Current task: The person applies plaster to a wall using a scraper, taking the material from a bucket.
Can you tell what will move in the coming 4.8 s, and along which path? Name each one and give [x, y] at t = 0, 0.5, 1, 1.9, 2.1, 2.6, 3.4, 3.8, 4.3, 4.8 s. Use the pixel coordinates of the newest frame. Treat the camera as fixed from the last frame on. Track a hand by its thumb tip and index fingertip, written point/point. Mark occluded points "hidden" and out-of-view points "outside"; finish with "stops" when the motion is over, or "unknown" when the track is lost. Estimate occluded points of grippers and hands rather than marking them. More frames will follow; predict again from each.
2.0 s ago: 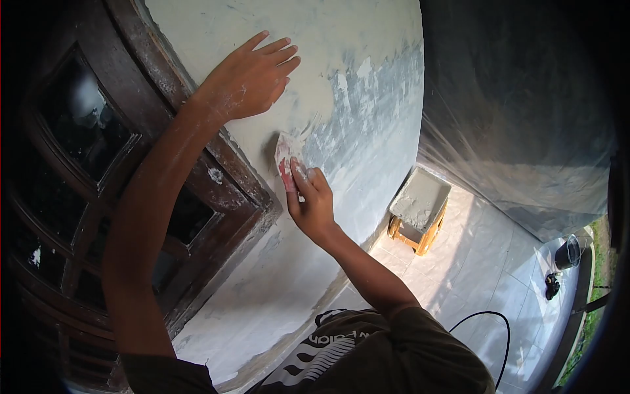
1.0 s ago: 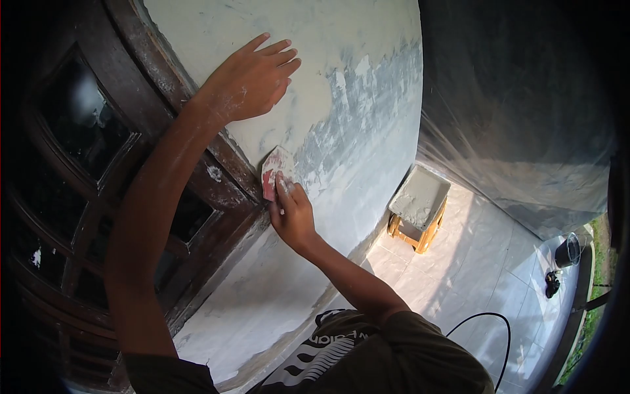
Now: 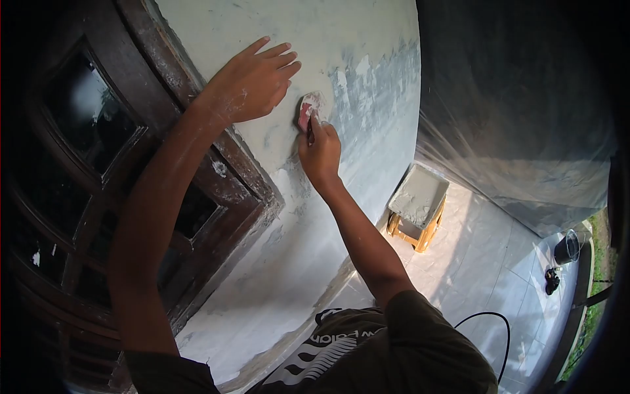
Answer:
red plastic plaster scraper: [308, 112] [322, 141] [356, 101] [326, 115] [295, 153] [322, 107] [285, 159] [312, 105] [322, 95] [309, 133]
left hand: [281, 81]/[294, 63] [285, 77]/[298, 62] [287, 76]/[298, 60] [285, 82]/[297, 66] [287, 79]/[299, 64] [287, 78]/[300, 62] [290, 76]/[302, 61] [288, 78]/[300, 61] [284, 80]/[297, 64] [294, 82]/[306, 66]
right hand: [306, 140]/[311, 118] [320, 167]/[314, 152] [353, 118]/[353, 104] [321, 139]/[326, 117] [293, 177]/[297, 153] [319, 133]/[326, 112] [288, 181]/[290, 156] [308, 132]/[314, 109] [320, 122]/[325, 102] [306, 163]/[311, 141]

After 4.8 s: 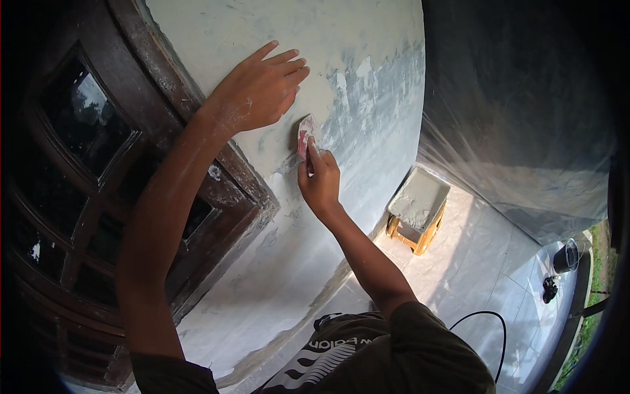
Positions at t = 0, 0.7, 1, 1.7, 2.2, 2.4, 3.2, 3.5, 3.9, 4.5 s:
red plastic plaster scraper: [305, 137] [353, 126] [357, 119] [308, 168] [299, 185] [321, 172] [402, 168] [427, 170] [446, 153] [433, 193]
left hand: [288, 86]/[302, 69] [285, 86]/[296, 69] [296, 81]/[307, 64] [300, 83]/[313, 68] [300, 76]/[312, 60] [302, 72]/[314, 57] [350, 129]/[355, 109] [381, 155]/[384, 136] [417, 142]/[417, 131] [414, 181]/[413, 173]
right hand: [301, 167]/[306, 145] [348, 142]/[343, 130] [350, 137]/[353, 118] [311, 183]/[313, 157] [302, 203]/[303, 178] [324, 195]/[316, 184] [406, 180]/[401, 172] [430, 183]/[425, 175] [448, 164]/[444, 160] [434, 200]/[431, 198]

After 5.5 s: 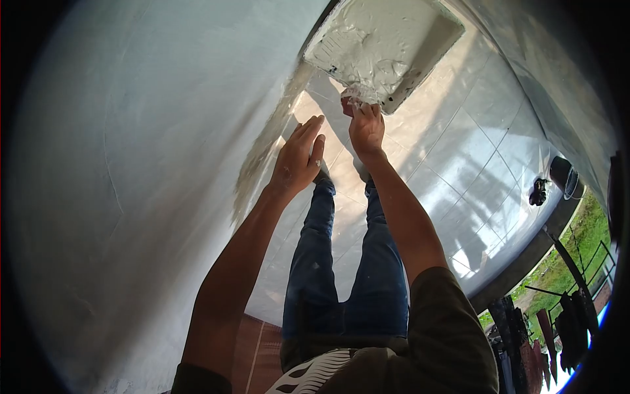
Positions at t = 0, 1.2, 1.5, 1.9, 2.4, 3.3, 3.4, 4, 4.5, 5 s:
red plastic plaster scraper: [354, 99] [365, 146] [395, 110] [368, 84] [358, 74] [362, 64] [361, 63] [337, 52] [339, 46] [397, 0]
right hand: [357, 115]/[353, 107] [365, 154]/[365, 149] [396, 117]/[393, 110] [380, 90]/[377, 86] [370, 86]/[366, 81] [363, 74]/[368, 75] [359, 72]/[364, 73] [334, 60]/[333, 55] [339, 54]/[338, 46] [391, 6]/outside

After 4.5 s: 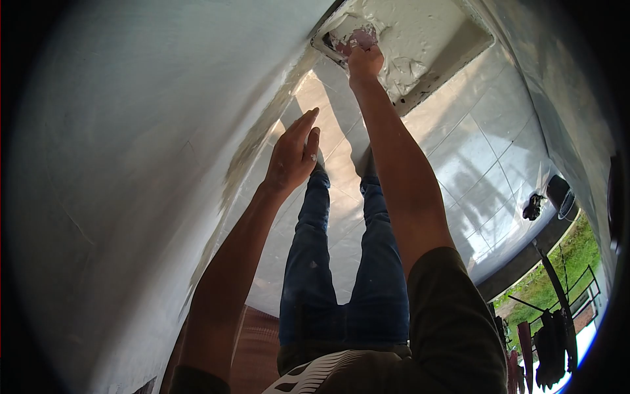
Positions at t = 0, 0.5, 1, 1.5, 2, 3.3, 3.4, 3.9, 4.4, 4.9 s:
red plastic plaster scraper: [354, 37] [428, 1] [585, 84] hidden hidden hidden hidden hidden hidden hidden
left hand: [317, 131]/[316, 109] [321, 126]/[320, 101] [416, 195]/[416, 71] unknown
right hand: [354, 47]/[354, 38] [421, 6]/[429, 1] [577, 115]/[583, 97] unknown

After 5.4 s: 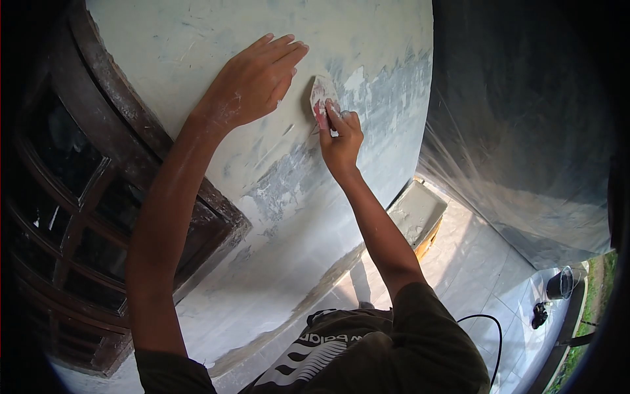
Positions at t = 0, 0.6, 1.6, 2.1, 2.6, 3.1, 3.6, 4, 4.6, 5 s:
red plastic plaster scraper: [323, 101] [311, 108] [312, 128] [312, 131] [294, 159] [300, 173] [286, 182] [310, 140] [296, 169] [313, 121]
right hand: [320, 129]/[323, 108] [313, 131]/[316, 111] [304, 155]/[311, 131] [303, 158]/[309, 135] [296, 182]/[298, 157] [300, 193]/[301, 168] [289, 201]/[291, 177] [306, 162]/[312, 140] [295, 189]/[300, 165] [311, 148]/[313, 126]

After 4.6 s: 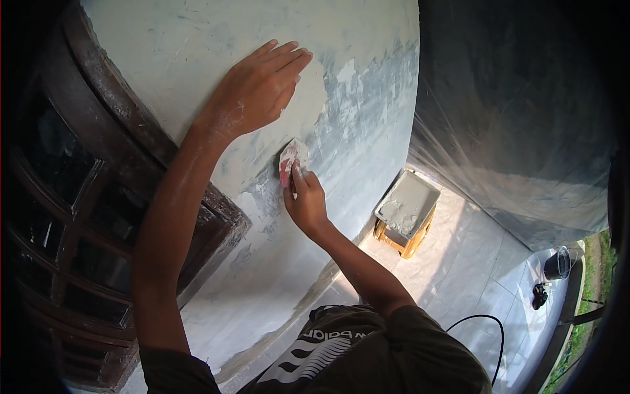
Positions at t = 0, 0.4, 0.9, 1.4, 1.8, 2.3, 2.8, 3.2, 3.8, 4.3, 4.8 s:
red plastic plaster scraper: [292, 163] [307, 114] [306, 109] [305, 133] [250, 208] [282, 165] [295, 136] [328, 114] [323, 115] [329, 116] [329, 125]
left hand: [288, 75]/[307, 56] [281, 78]/[300, 57] [271, 84]/[291, 63] [265, 88]/[287, 66] [267, 91]/[289, 68] [265, 90]/[287, 67] [272, 88]/[294, 67] [275, 89]/[299, 68] [291, 85]/[313, 64] [284, 86]/[305, 66] [281, 86]/[302, 65]
right hand: [292, 183]/[296, 159] [306, 141]/[307, 119] [305, 137]/[309, 111] [297, 160]/[301, 132] [255, 225]/[256, 199] [278, 188]/[285, 164] [292, 163]/[298, 140] [322, 138]/[327, 115] [318, 139]/[324, 121] [321, 138]/[327, 118] [318, 146]/[327, 124]

